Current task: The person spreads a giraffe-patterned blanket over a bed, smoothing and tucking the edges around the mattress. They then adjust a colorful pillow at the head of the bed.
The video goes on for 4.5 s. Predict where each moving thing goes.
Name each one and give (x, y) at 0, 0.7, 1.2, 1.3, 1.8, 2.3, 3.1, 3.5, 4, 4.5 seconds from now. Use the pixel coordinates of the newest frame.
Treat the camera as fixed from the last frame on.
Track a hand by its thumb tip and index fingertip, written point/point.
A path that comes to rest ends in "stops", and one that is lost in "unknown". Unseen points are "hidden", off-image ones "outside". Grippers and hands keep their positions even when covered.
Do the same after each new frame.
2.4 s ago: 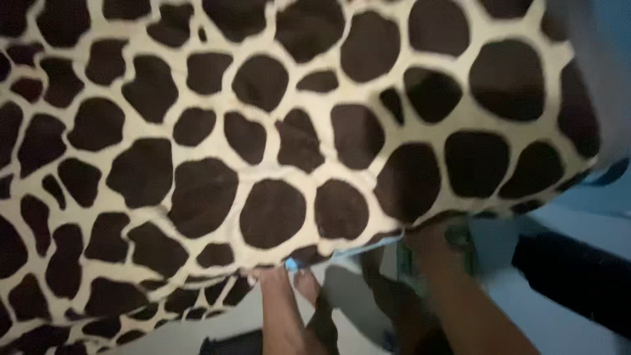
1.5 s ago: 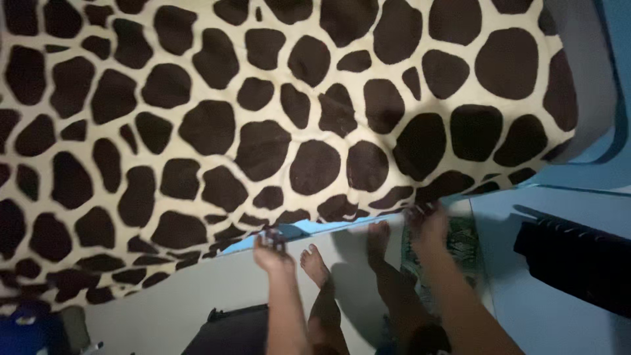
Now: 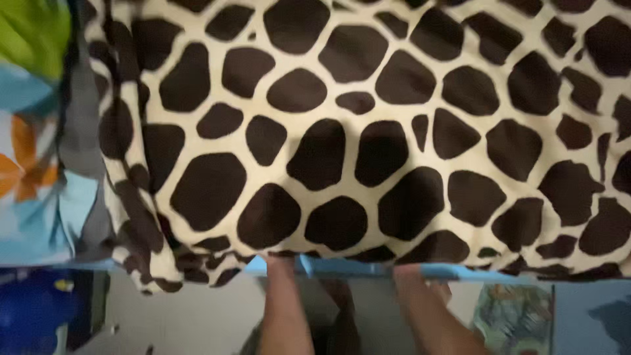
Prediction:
giraffe-patterned blanket: (375, 133) (370, 114) (335, 108) (331, 105) (334, 133) (313, 92) (400, 35) (448, 84) (384, 55) (437, 74)
left hand: (262, 216)/(273, 210) (159, 259)/(166, 252) (145, 246)/(170, 241) (178, 234)/(198, 231) (209, 214)/(221, 212) (125, 267)/(126, 260) (28, 184)/(15, 150) (135, 234)/(119, 195) (184, 240)/(155, 208) (354, 134)/(332, 94)
right hand: (417, 215)/(397, 210) (345, 253)/(326, 251) (291, 251)/(280, 250) (286, 248)/(277, 247) (272, 227)/(269, 223) (205, 284)/(204, 276) (147, 280)/(149, 217) (183, 269)/(190, 233) (288, 237)/(292, 201) (486, 179)/(498, 133)

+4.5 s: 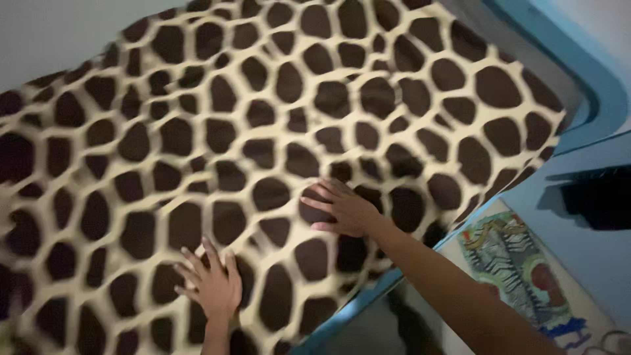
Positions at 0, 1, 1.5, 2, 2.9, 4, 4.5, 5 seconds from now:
giraffe-patterned blanket: (271, 163) (286, 146) (284, 152) (276, 165) (292, 165) (296, 163) (298, 160) (301, 153)
left hand: (231, 253)/(203, 238) (499, 163)/(497, 143) (377, 172)/(360, 151) (350, 201)/(333, 180) (350, 226)/(360, 219) (361, 200)/(364, 180) (369, 209)/(372, 194) (418, 170)/(425, 157)
right hand: (314, 228)/(302, 198) (539, 132)/(547, 128) (549, 134)/(564, 118) (536, 107)/(541, 97) (411, 167)/(401, 174) (459, 127)/(447, 123) (464, 139)/(458, 147) (484, 157)/(478, 157)

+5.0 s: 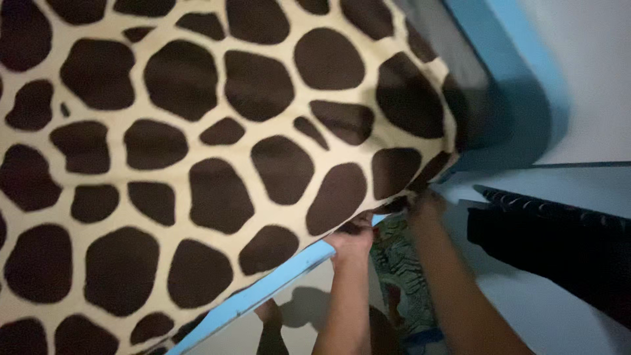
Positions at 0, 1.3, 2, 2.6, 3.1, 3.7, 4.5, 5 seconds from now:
giraffe-patterned blanket: (197, 138) (183, 132) (62, 204) (95, 220) (138, 212) (124, 218) (83, 225) outside
left hand: (321, 207)/(338, 190) (288, 233)/(299, 212) (100, 341)/(121, 321) (134, 291)/(146, 279) (152, 294)/(160, 287) (162, 310)/(166, 304) (65, 344)/(74, 326) outside
right hand: (432, 189)/(426, 185) (427, 171)/(422, 161) (210, 278)/(191, 246) (200, 251)/(189, 250) (256, 244)/(248, 244) (216, 265)/(206, 267) (158, 294)/(147, 300) outside

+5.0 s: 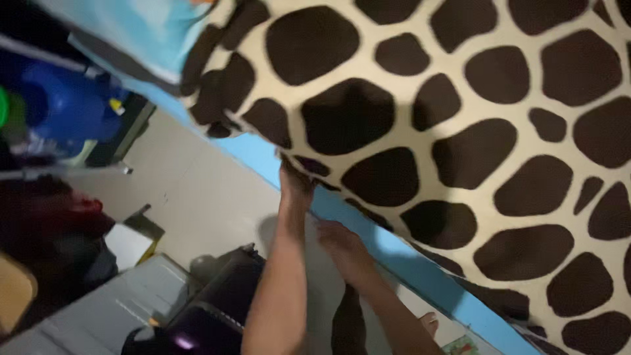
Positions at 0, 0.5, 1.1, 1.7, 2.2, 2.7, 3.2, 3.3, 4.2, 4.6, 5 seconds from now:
giraffe-patterned blanket: (454, 128) (428, 61) (429, 53) outside outside (614, 25) outside outside outside outside outside
left hand: (292, 156)/(302, 150) (204, 106)/(213, 103) (207, 94)/(217, 96) (159, 29)/(156, 51) outside outside outside outside outside outside outside
right hand: (326, 229)/(322, 220) (315, 128)/(323, 81) (311, 122)/(319, 78) (338, 129)/(338, 79) (364, 132)/(365, 90) (442, 72)/(437, 45) outside outside outside outside outside

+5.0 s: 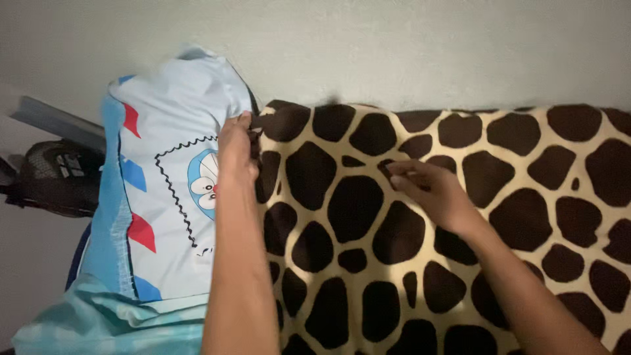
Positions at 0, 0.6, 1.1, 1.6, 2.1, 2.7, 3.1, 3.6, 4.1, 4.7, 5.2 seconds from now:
giraffe-patterned blanket: (439, 247) (447, 256) (442, 254) (429, 250) (401, 253) (392, 240) (366, 228) (337, 248) (373, 258) stops
left hand: (247, 114)/(252, 115) (279, 124)/(268, 125) (266, 107)/(246, 112) (335, 124)/(311, 131) (321, 169)/(308, 142) (270, 324)/(249, 300) (269, 316)/(270, 308) (290, 329)/(273, 302) (272, 210)/(243, 197) (262, 181)/(240, 181) (261, 182)/(244, 178)
right hand: (392, 182)/(389, 169) (396, 184)/(391, 175) (403, 186)/(398, 178) (346, 140)/(356, 121) (343, 135)/(351, 121) (236, 238)/(233, 208) (250, 206)/(236, 177) (231, 196)/(235, 173) (233, 165)/(233, 157) (231, 153)/(231, 133) (245, 136)/(251, 127)

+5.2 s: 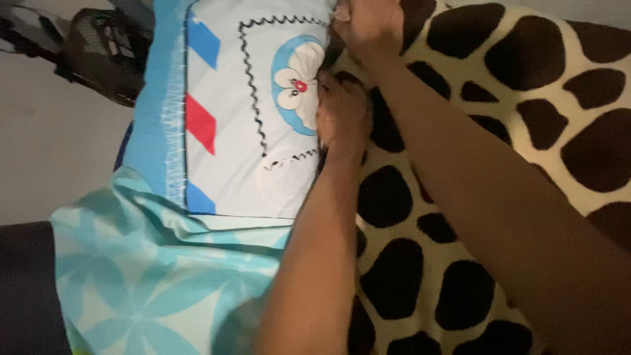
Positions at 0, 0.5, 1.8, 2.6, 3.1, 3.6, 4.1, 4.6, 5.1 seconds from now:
giraffe-patterned blanket: (483, 202) (481, 199) (564, 228) outside outside outside outside outside outside
blue, green and orange floral pillow: (163, 286) (163, 286) (163, 286) (163, 286) (163, 286) (163, 286) outside outside outside
left hand: (346, 84)/(323, 75) (333, 97)/(293, 60) (346, 329)/(319, 304) outside outside outside outside outside outside
right hand: (338, 11)/outside (314, 62)/(320, 46) (331, 261)/(325, 220) outside outside outside outside outside outside

